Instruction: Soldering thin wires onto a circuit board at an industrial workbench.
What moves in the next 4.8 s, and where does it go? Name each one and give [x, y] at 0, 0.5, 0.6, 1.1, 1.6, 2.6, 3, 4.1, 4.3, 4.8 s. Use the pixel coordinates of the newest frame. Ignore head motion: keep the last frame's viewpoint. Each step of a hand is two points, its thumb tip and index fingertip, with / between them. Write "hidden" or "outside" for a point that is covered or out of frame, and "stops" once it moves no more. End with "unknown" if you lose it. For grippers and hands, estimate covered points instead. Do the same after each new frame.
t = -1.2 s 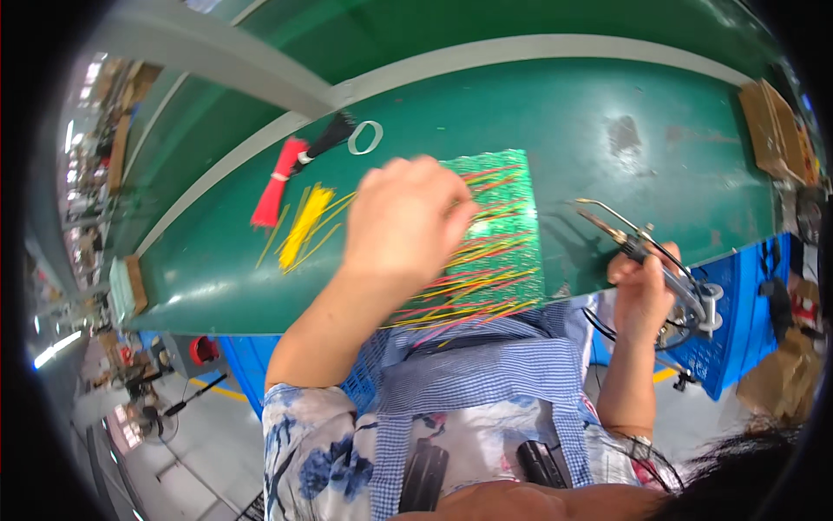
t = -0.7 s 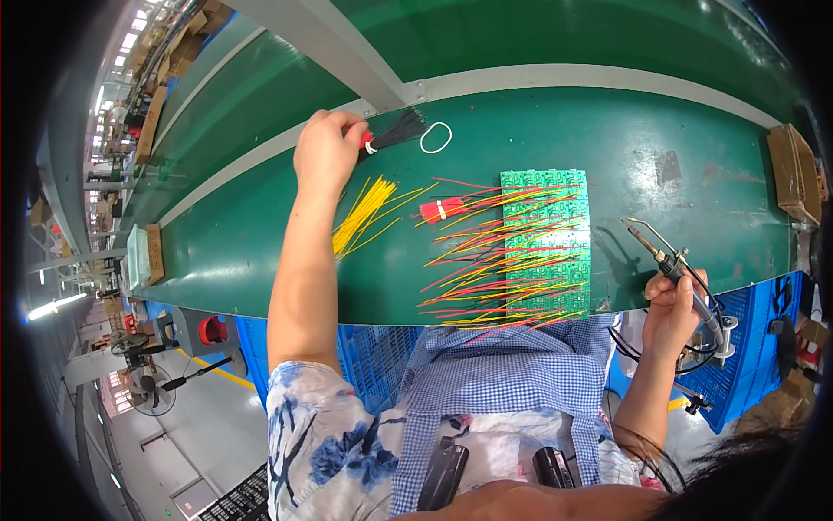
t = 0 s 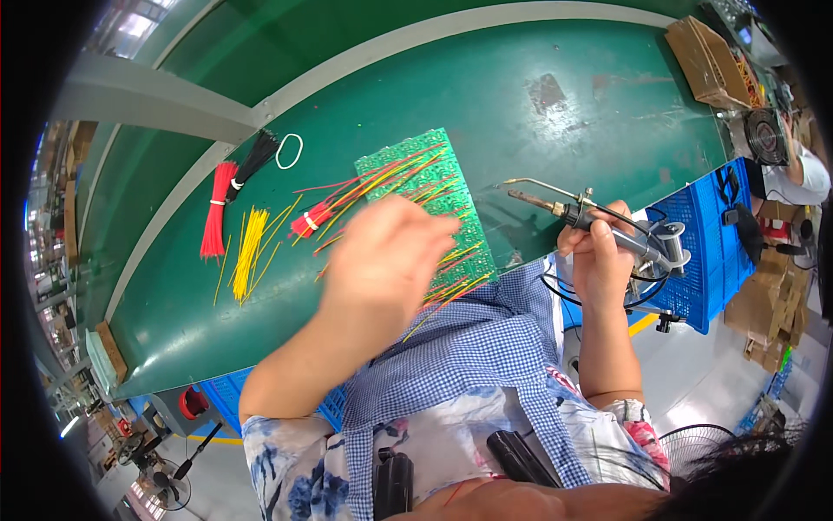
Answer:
soldering iron with solder feeder: [582, 219] [565, 247] [561, 248] [560, 247] [578, 236] [585, 225] [585, 226] [593, 232] [588, 230] [583, 233]
thin red wire: hidden hidden hidden hidden hidden hidden hidden [233, 151] [257, 162] [346, 206]
left hand: [434, 240]/[440, 227] [464, 248]/[462, 243] [463, 249]/[461, 243] [465, 251]/[463, 246] [457, 255]/[456, 243] [212, 179]/[211, 177] [218, 185]/[214, 176] [224, 165]/[215, 155] [236, 148]/[232, 144] [190, 158]/[189, 156]
right hand: [598, 224]/[598, 218] [579, 248]/[585, 244] [574, 248]/[582, 244] [572, 247]/[581, 246] [591, 238]/[592, 235] [600, 229]/[602, 227] [601, 230]/[602, 229] [611, 237]/[613, 234] [593, 234]/[600, 229] [593, 239]/[597, 236]

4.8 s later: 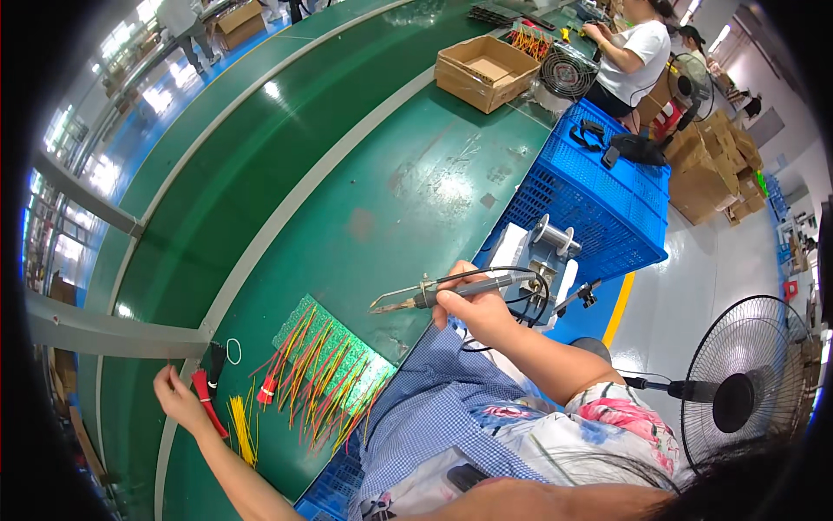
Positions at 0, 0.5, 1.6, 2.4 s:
soldering iron with solder feeder: [431, 297] [445, 311] [447, 327] [461, 303]
thin red wire: [278, 370] [369, 370] [381, 375] [380, 374]
left hand: [172, 374]/[170, 373] [363, 386]/[356, 377] [371, 390]/[370, 386] [375, 389]/[371, 385]
right hand: [440, 296]/[445, 290] [457, 304]/[459, 298] [454, 319]/[461, 313] [471, 299]/[476, 294]

